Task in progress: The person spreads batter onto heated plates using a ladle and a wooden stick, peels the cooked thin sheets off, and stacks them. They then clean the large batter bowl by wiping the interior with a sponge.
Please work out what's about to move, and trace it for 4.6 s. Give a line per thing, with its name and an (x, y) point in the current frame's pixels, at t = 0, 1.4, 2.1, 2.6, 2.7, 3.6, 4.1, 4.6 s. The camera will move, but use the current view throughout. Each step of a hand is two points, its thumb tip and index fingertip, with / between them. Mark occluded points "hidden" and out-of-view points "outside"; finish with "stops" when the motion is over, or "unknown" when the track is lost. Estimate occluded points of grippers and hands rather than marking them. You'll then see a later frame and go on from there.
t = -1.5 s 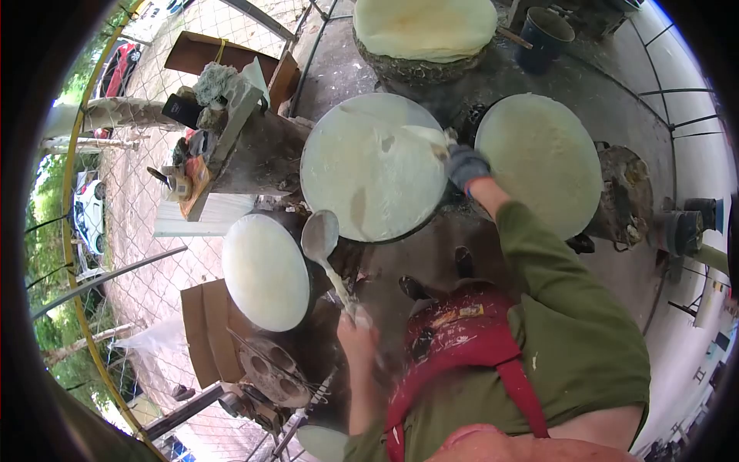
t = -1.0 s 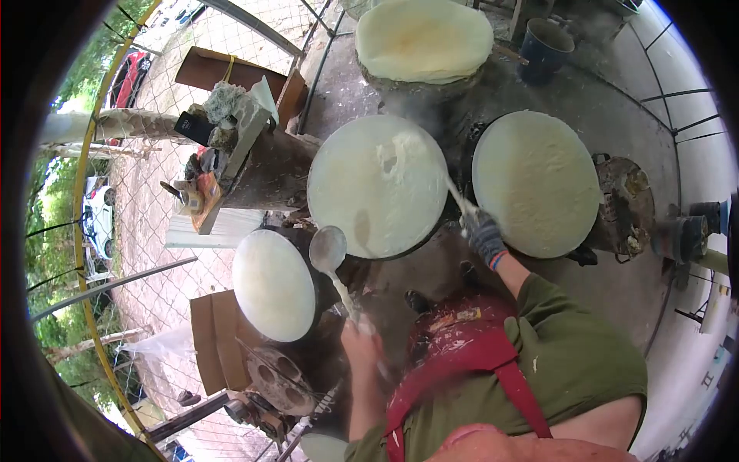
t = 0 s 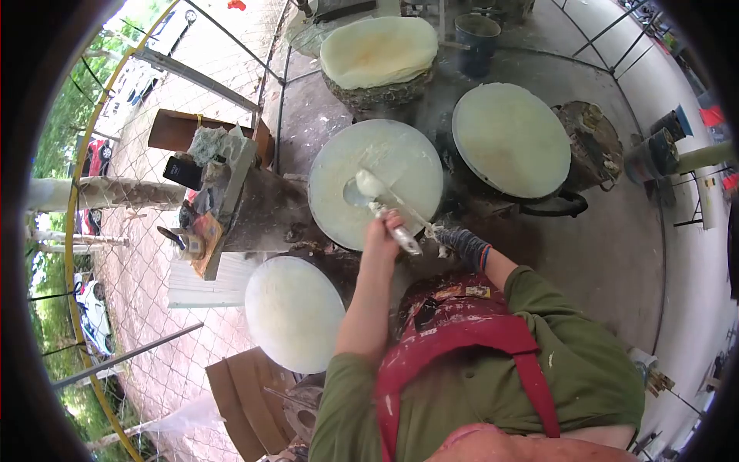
metal ladle: (375, 207) (324, 360) (387, 456) outside outside (602, 459) (635, 430) (643, 424)
long flat wooden stick: (404, 206) (414, 145) (346, 360) (442, 456) (466, 460) hidden (528, 430) (593, 439)
left hand: (381, 213)/(383, 209) (343, 406)/(354, 397) (414, 460)/(415, 452) outside outside (618, 444)/(614, 445) (644, 416)/(640, 418) (649, 414)/(647, 412)
right hand: (438, 228)/(433, 231) (438, 192)/(441, 184) (390, 345)/(369, 336) (452, 429)/(436, 433) (471, 437)/(456, 442) unknown

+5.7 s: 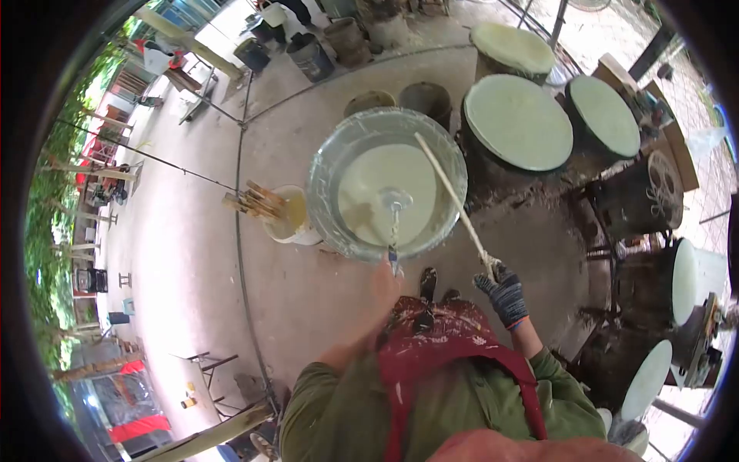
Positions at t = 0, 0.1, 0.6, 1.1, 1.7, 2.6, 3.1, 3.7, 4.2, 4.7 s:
metal ladle: (395, 219) (394, 220) (363, 203) (340, 170) (358, 194) (425, 222) (431, 227) (450, 239) (450, 220) (430, 197)
long flat wooden stick: (455, 201) (465, 206) (436, 198) (356, 150) (379, 170) (444, 220) (452, 227) (474, 235) (483, 223) (466, 193)
yellow scraper sponge: hidden hidden hidden hidden (298, 197) (430, 154) (360, 152) (378, 251) (426, 182) (354, 151)
left hand: (397, 270)/(387, 256) (396, 271)/(384, 254) (382, 251)/(370, 237) (341, 196)/(344, 192) (301, 198)/(297, 203) (415, 152)/(417, 152) (356, 153)/(354, 152) (379, 239)/(379, 243) (422, 184)/(421, 186) (351, 162)/(353, 158)
right hand: (478, 279)/(485, 262) (482, 283)/(488, 266) (455, 281)/(457, 260) (348, 222)/(349, 217) (350, 224)/(358, 221) (392, 251)/(403, 253) (398, 258)/(408, 258) (423, 274)/(434, 271) (421, 254)/(432, 252) (401, 228)/(412, 229)

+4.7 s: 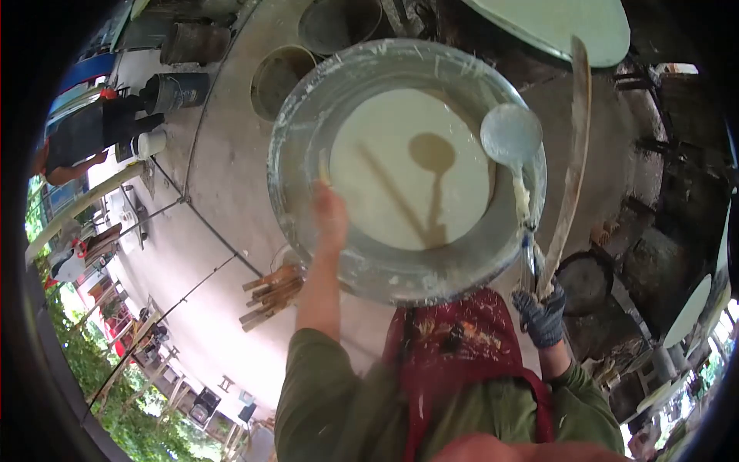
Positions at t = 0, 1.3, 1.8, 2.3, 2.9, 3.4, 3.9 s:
metal ladle: (521, 196) (553, 188) (540, 194) (517, 185) (509, 181) (486, 200) (518, 248)
long flat wooden stick: (576, 167) (643, 181) (632, 179) (599, 156) (592, 150) (557, 163) (559, 199)
yellow scraper sponge: (324, 170) (334, 147) (452, 163) (330, 123) (439, 242) (352, 185) (420, 248)
left hand: (334, 188)/(332, 180) (342, 150)/(340, 143) (441, 173)/(439, 175) (325, 131)/(328, 129) (422, 249)/(429, 234) (349, 195)/(350, 193) (431, 265)/(428, 249)
right hand: (520, 292)/(528, 271) (536, 295)/(545, 281) (528, 299)/(535, 285) (514, 283)/(524, 263) (511, 285)/(527, 251) (501, 292)/(509, 262) (529, 326)/(532, 295)

